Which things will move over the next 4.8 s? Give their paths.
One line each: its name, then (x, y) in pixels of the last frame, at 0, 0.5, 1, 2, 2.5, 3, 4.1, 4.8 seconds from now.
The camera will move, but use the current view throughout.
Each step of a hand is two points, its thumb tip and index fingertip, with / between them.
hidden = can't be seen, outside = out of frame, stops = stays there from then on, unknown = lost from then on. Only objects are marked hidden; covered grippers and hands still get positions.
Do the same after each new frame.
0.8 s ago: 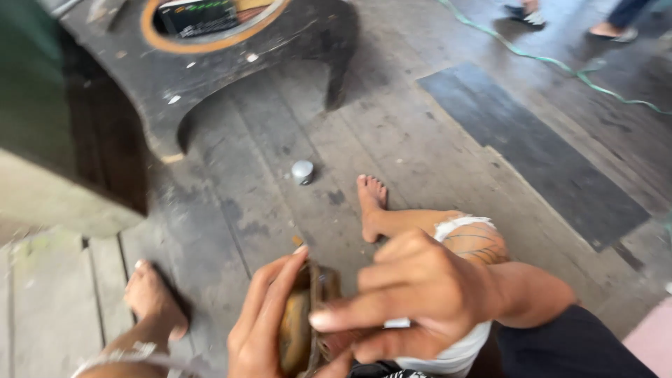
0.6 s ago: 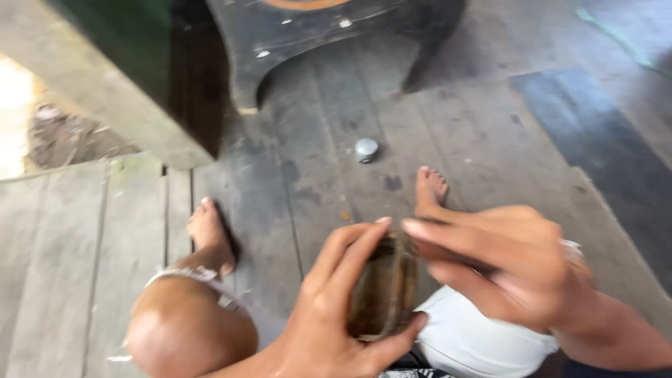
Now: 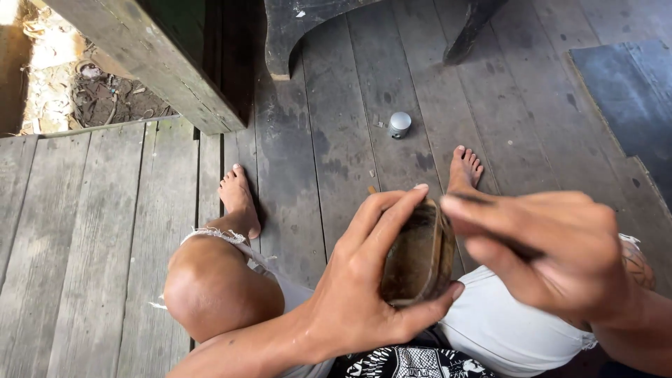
tarnished brown metal bowl: (418, 255) (408, 245) (412, 285) (412, 256) (415, 264) (410, 262) (406, 264) (372, 283)
folded reddish-brown sandpaper: (494, 228) (477, 204) (527, 205) (473, 228) (486, 239) (463, 305) (472, 205) (442, 279)
left hand: (452, 290)/(424, 187) (441, 278)/(410, 183) (421, 280)/(413, 231) (443, 289)/(420, 189) (450, 303)/(428, 197) (437, 306)/(418, 194) (443, 291)/(407, 194) (396, 287)/(391, 228)
right hand: (465, 247)/(456, 204) (446, 208)/(439, 175) (509, 218)/(500, 179) (450, 238)/(437, 202) (477, 267)/(463, 224) (460, 311)/(453, 277) (449, 214)/(445, 184) (447, 303)/(436, 255)

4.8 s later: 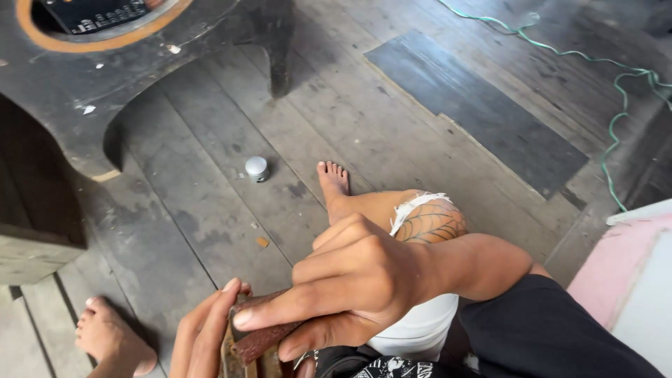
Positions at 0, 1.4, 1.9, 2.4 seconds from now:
tarnished brown metal bowl: (250, 355) (269, 331) (267, 330) (264, 357)
folded reddish-brown sandpaper: (268, 334) (281, 361) (282, 352) (283, 344)
left hand: (279, 340)/(246, 289) (267, 334)/(255, 291) (260, 335)/(255, 296) (263, 340)/(258, 300)
right hand: (283, 354)/(251, 316) (306, 377)/(273, 360) (294, 377)/(265, 354) (310, 365)/(276, 325)

